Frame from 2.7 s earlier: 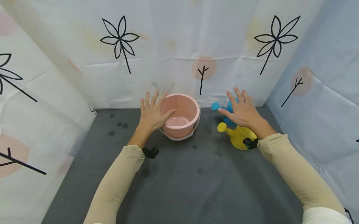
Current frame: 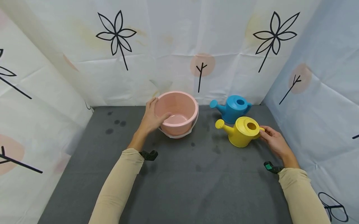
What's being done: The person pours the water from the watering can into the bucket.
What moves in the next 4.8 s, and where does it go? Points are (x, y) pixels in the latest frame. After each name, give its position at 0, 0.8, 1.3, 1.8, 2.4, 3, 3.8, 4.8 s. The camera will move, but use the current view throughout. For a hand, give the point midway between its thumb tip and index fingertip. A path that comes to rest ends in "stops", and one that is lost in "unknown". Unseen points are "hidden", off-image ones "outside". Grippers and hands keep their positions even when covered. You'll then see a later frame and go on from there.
yellow watering can: (243, 133) (243, 132) (241, 130) (240, 128) (238, 120) (229, 115) (214, 111) (212, 110)
right hand: (258, 130) (257, 130) (255, 125) (256, 121) (256, 112) (248, 106) (230, 102) (225, 98)

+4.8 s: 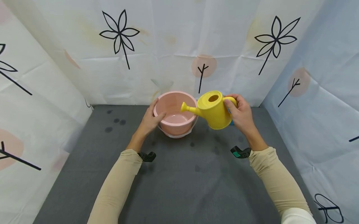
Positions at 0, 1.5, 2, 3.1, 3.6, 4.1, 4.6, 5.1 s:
right hand: (226, 99) (222, 95) (221, 94) (220, 94) stops

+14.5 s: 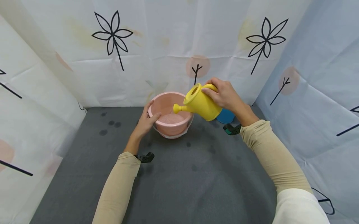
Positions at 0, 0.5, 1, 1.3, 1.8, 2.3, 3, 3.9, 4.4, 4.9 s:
right hand: (204, 88) (203, 88) (203, 88) (202, 88) (202, 88) (201, 87) (199, 88) stops

